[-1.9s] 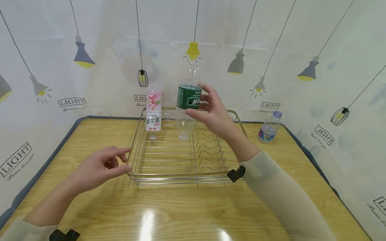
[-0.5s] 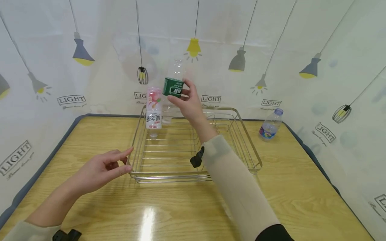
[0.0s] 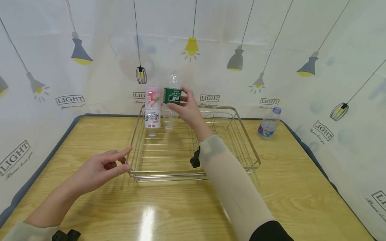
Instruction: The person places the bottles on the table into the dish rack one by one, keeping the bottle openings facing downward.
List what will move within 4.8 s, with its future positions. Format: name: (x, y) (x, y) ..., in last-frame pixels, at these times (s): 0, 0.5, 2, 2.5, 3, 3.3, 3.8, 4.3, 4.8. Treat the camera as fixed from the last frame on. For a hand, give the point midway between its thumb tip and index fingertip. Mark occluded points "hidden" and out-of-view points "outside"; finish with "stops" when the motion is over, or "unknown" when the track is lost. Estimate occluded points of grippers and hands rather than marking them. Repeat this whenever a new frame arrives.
clear bottle with green label: (172, 99) (171, 105) stops
right hand: (176, 96) (175, 103) (175, 107) (180, 100) (179, 87) (181, 85) (204, 91) (234, 104) (268, 107)

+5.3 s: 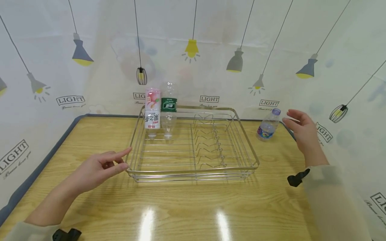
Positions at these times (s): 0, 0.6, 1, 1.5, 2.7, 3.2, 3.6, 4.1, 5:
small bottle with blue and purple label: (268, 125) (268, 125) (267, 124) (268, 124) (254, 109) (229, 117) (216, 122) (206, 129) (195, 135)
left hand: (134, 156) (133, 156) (133, 155) (133, 156) (133, 156) (133, 155) (139, 145) (180, 134) (195, 130)
right hand: (281, 115) (273, 118) (269, 121) (269, 119) (253, 110) (229, 117) (218, 122) (206, 127) (196, 133)

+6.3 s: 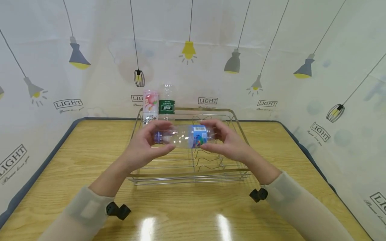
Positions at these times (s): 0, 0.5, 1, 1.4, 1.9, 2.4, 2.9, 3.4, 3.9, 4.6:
small bottle with blue and purple label: (184, 136) (187, 139) (185, 129) (184, 126) (186, 128) (188, 129) (195, 125) (194, 118) (188, 103) (175, 91)
left hand: (175, 136) (188, 141) (182, 131) (182, 129) (184, 131) (178, 134) (146, 146) (134, 158) stops
right hand: (201, 135) (200, 135) (203, 128) (196, 124) (191, 123) (193, 124) (200, 120) (199, 113) (192, 98) (180, 86)

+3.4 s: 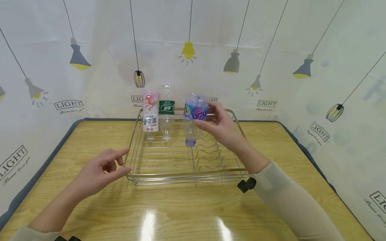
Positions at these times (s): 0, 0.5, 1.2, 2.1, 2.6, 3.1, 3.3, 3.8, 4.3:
small bottle with blue and purple label: (194, 118) (188, 103) (175, 91) (176, 96) (182, 104) (184, 113) (184, 116) (183, 119) (183, 119)
right hand: (199, 113) (191, 99) (180, 87) (181, 92) (186, 99) (186, 108) (186, 111) (185, 114) (185, 114)

